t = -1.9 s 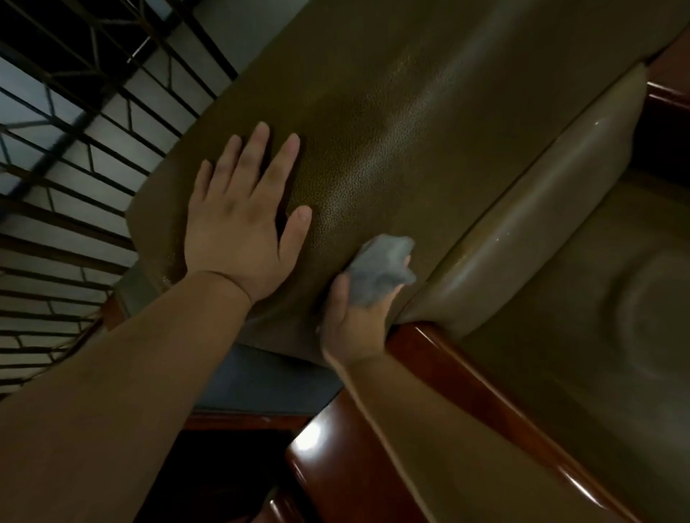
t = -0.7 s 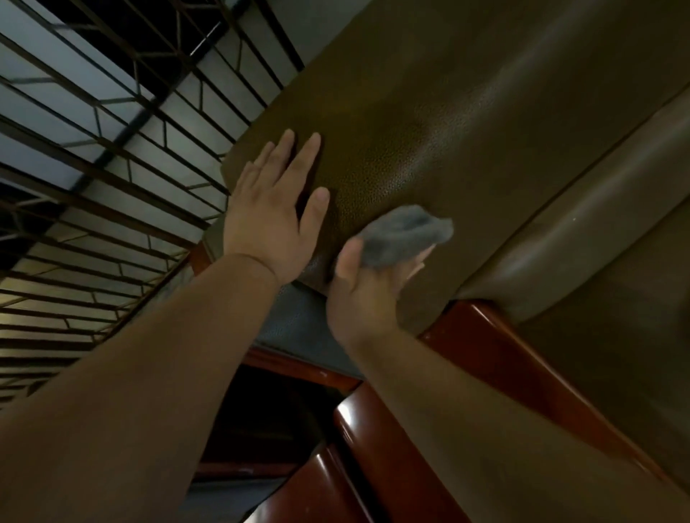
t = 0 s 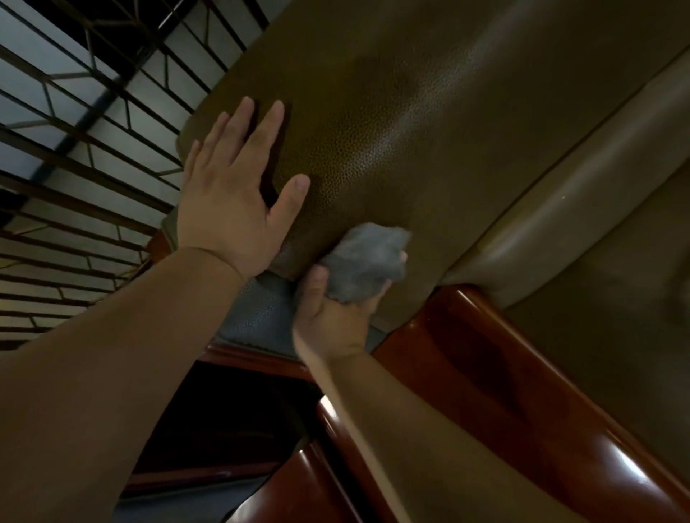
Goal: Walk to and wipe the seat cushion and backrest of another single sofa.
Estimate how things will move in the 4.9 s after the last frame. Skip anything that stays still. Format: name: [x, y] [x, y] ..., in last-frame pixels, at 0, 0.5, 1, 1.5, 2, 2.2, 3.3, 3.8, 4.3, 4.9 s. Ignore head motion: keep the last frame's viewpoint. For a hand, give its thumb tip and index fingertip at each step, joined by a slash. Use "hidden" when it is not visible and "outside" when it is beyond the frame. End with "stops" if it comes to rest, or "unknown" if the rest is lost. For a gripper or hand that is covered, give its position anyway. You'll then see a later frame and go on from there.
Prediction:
gray cleaning cloth: [364, 261] [402, 291] [442, 314] [413, 290] [585, 299] [612, 269] [562, 264] [568, 267] [572, 255] [598, 221]
left hand: [300, 168]/[272, 104] [306, 177]/[273, 108] [306, 178]/[270, 109] [304, 181]/[271, 110] [468, 314]/[431, 269] [520, 319]/[490, 291] [500, 321]/[461, 282] [500, 318]/[461, 283] [500, 319]/[464, 281] [501, 317]/[468, 281]
right hand: [322, 260]/[368, 247] [376, 269]/[370, 286] [406, 313]/[413, 327] [400, 290]/[401, 299] [581, 288]/[546, 312] [609, 265]/[574, 307] [542, 257]/[531, 261] [550, 250]/[528, 263] [568, 243]/[553, 246] [603, 214]/[580, 226]

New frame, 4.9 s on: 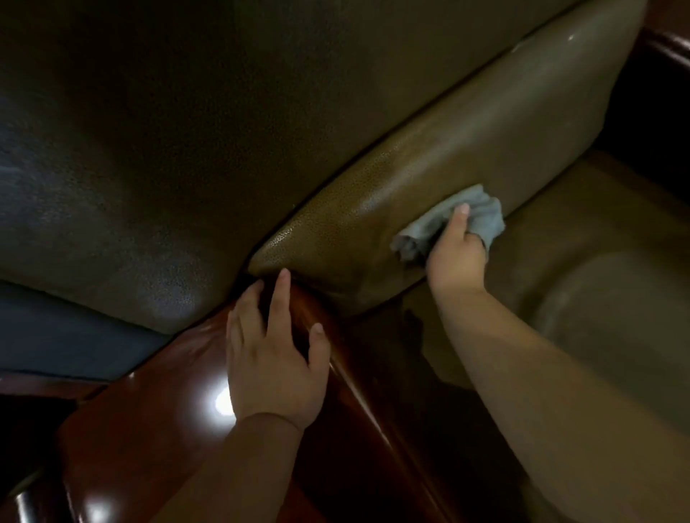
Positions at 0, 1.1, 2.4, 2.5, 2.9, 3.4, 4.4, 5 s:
gray cleaning cloth: [458, 221] [515, 169] [567, 68] [580, 19] [563, 107] [612, 128] [596, 23] [540, 128]
left hand: [311, 325]/[280, 273] [399, 229]/[421, 147] [510, 123]/[549, 22] [505, 127]/[546, 28] [493, 137]/[535, 75] [498, 139]/[532, 80] [401, 223]/[430, 147] [406, 234]/[428, 154]
right hand: [460, 212]/[443, 226] [503, 152]/[480, 171] [554, 50]/[521, 75] [566, 21]/[562, 9] [569, 94]/[565, 94] [611, 98]/[565, 128] [582, 1]/[582, 15] [544, 111]/[515, 182]

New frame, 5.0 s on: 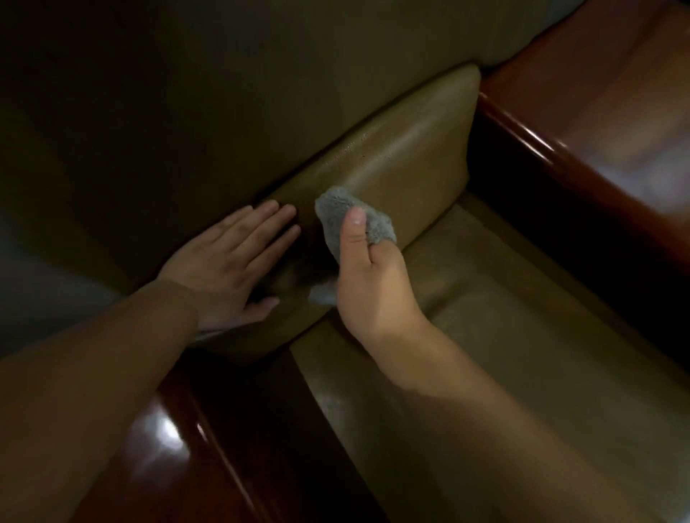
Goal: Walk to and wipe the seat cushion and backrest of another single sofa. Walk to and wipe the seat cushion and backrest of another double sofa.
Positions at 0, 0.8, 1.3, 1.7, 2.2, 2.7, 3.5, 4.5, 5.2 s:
gray cleaning cloth: [347, 226] outside hidden hidden hidden hidden hidden hidden outside
left hand: [277, 296]/[290, 223] outside unknown

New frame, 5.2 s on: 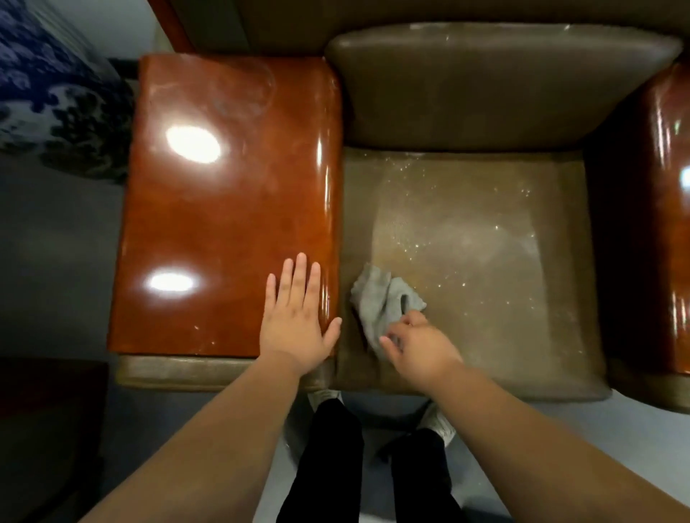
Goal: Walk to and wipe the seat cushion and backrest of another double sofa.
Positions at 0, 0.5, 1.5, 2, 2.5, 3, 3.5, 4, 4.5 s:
gray cleaning cloth: [383, 304] [372, 289] [396, 282] [448, 292] [511, 292] [538, 296] [542, 340] [534, 322] [536, 325]
left hand: [338, 314]/[310, 262] [332, 318]/[310, 265] [332, 321]/[313, 266] [332, 319]/[313, 266] [327, 315]/[311, 266] [470, 294]/[472, 258] stops
right hand: [381, 339]/[386, 339] [366, 315]/[378, 278] [385, 306]/[401, 278] [428, 312]/[455, 288] [479, 312]/[508, 292] [505, 309]/[534, 288] [504, 353]/[541, 338] [497, 329]/[537, 320] [495, 330]/[536, 323]

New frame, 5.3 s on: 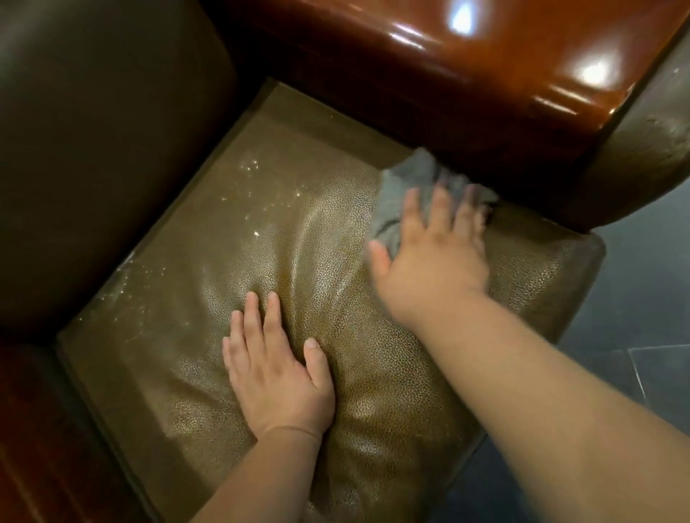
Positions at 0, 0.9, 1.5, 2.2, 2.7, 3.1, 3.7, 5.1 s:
gray cleaning cloth: [420, 196] [366, 175] [275, 199] [260, 159] [244, 155] [262, 125] [191, 209] [93, 327]
left hand: [305, 340]/[264, 299] [188, 346]/[153, 330] [205, 348]/[169, 328] [204, 348]/[157, 338] [198, 346]/[148, 346] [143, 332]/[94, 343] [158, 335]/[108, 344] [183, 446]/[138, 451]
right hand: [373, 240]/[415, 185] [335, 197]/[381, 155] [266, 250]/[277, 191] [236, 189]/[265, 140] [225, 182]/[245, 142] [239, 148]/[267, 108] [165, 228]/[189, 186] [85, 340]/[74, 314]

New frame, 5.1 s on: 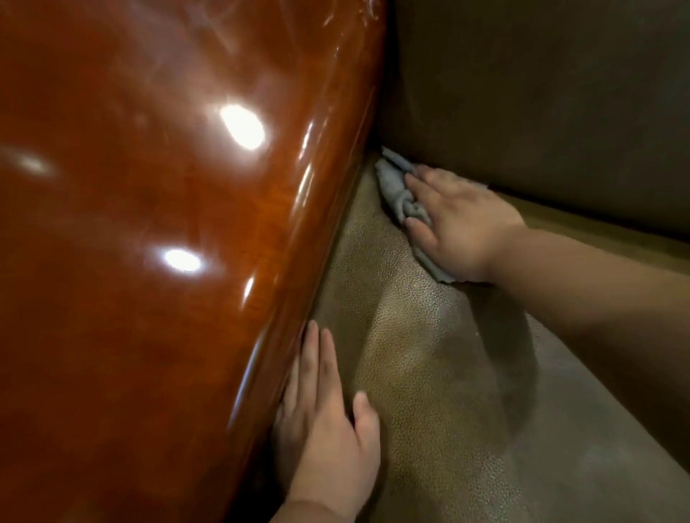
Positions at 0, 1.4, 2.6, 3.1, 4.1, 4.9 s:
gray cleaning cloth: [412, 205] [586, 316] [675, 391] outside hidden hidden
left hand: [359, 395]/[324, 331] [370, 432]/[338, 356] [454, 348]/[451, 283] outside/[584, 281] unknown
right hand: [404, 214]/[412, 168] [576, 343]/[575, 289] [622, 387]/[672, 370] outside unknown

